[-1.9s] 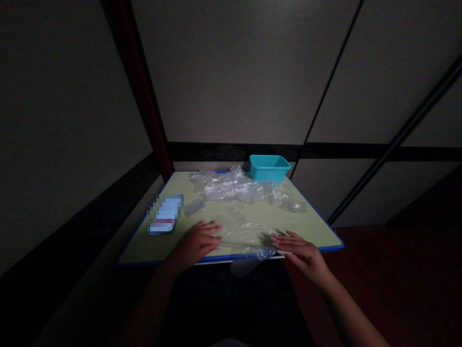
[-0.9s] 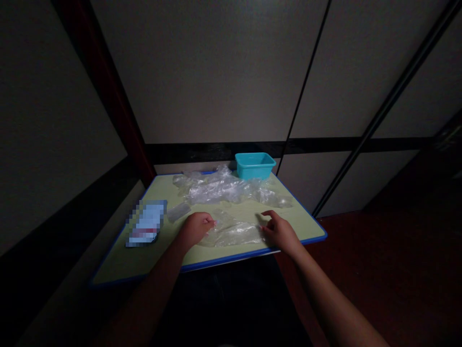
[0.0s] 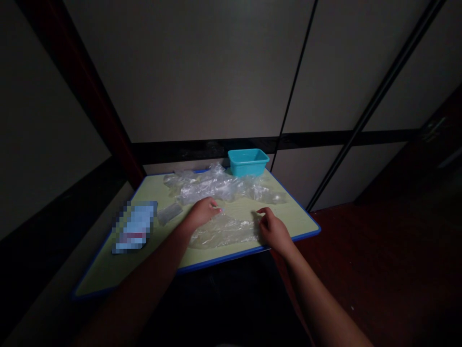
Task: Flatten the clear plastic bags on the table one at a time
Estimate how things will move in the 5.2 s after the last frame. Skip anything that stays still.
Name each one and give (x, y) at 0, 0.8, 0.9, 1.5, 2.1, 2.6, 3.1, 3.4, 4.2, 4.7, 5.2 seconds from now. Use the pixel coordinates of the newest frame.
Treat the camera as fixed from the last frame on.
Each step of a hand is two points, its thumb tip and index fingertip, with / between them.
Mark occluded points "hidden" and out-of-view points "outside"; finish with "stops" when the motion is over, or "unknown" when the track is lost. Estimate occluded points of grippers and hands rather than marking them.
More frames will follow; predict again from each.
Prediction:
left hand: (221, 210)/(217, 208) (221, 215)/(218, 210) (222, 215)/(218, 210) (226, 212)/(223, 204) (250, 255)/(248, 225) (247, 263)/(245, 226) (242, 266)/(245, 225) (244, 268)/(246, 224) (243, 263)/(240, 225) (184, 223)/(177, 209) (217, 237)/(209, 211)
right hand: (262, 223)/(257, 213) (263, 223)/(257, 216) (263, 222)/(258, 216) (260, 220)/(257, 217) (260, 220)/(256, 218) (250, 261)/(238, 240) (245, 258)/(242, 238) (259, 255)/(256, 236) (239, 237)/(248, 217) stops

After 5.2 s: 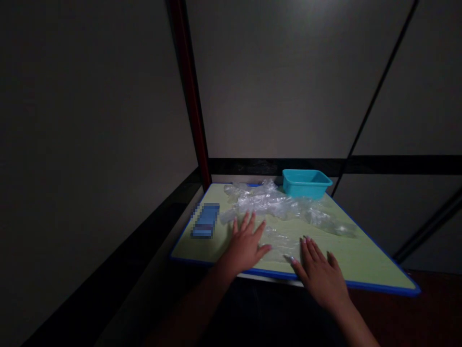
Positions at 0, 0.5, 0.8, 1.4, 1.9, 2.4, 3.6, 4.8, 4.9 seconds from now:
left hand: (271, 248)/(265, 222) (343, 280)/(327, 247) (328, 270)/(315, 241) (315, 265)/(301, 241) (288, 263)/(286, 239) (273, 256)/(268, 233) (323, 273)/(316, 242) (286, 260)/(287, 238) (290, 263)/(289, 240)
right hand: (294, 260)/(302, 241) (304, 270)/(297, 249) (305, 270)/(297, 247) (297, 278)/(300, 242) (289, 277)/(301, 240) (291, 278)/(300, 240) (298, 277)/(297, 244) (287, 283)/(300, 237) (289, 278)/(306, 235)

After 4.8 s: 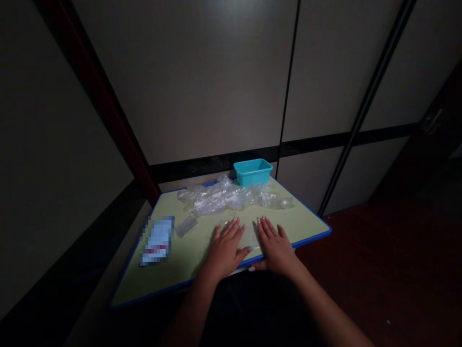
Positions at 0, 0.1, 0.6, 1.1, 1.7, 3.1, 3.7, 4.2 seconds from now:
right hand: (253, 269)/(257, 223) (254, 264)/(260, 219) (262, 247)/(260, 224) (260, 249)/(259, 226) (261, 251)/(259, 228) (269, 252)/(264, 226) (258, 259)/(263, 224) (258, 259)/(262, 224)

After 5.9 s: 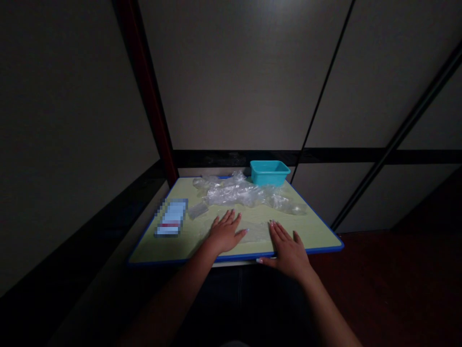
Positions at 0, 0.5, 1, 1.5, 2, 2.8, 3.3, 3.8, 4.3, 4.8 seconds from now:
clear plastic bag: (244, 232) (242, 232) (241, 233) (240, 233) (242, 232) (242, 232) (233, 232) stops
right hand: (261, 255)/(270, 224) (255, 251)/(267, 220) (243, 255)/(252, 232) (237, 239)/(243, 222) (248, 237)/(258, 221) (257, 254)/(261, 234) (257, 262)/(262, 236) (251, 262)/(262, 234) stops

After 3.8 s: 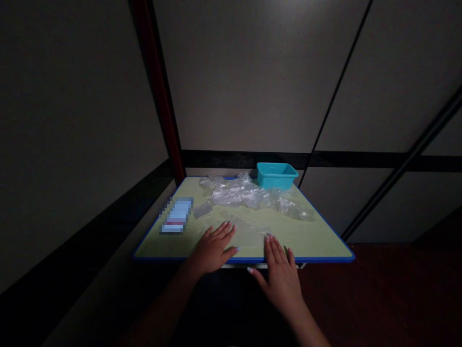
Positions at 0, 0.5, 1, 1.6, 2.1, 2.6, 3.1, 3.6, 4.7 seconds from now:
clear plastic bag: (242, 236) (240, 236) (240, 234) (236, 232) (236, 234) (240, 230) (237, 231) stops
left hand: (236, 249)/(238, 229) (225, 242)/(224, 226) (224, 242)/(218, 223) (254, 264)/(251, 238) (223, 253)/(219, 231) (229, 249)/(233, 232) (225, 249)/(230, 233) stops

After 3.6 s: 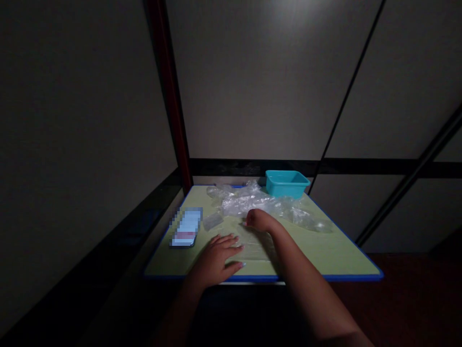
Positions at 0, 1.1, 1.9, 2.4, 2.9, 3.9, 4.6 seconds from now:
left hand: (241, 267)/(245, 249) (239, 265)/(245, 246) (241, 266)/(245, 254) (241, 266)/(245, 253) (241, 266)/(244, 253) (229, 247)/(230, 230) (236, 258)/(240, 242)
right hand: (246, 226)/(248, 226) (246, 230)/(246, 228) (252, 235)/(252, 237) (253, 231)/(252, 232) (250, 242)/(248, 242) (249, 245)/(250, 245) (248, 245)/(248, 247)

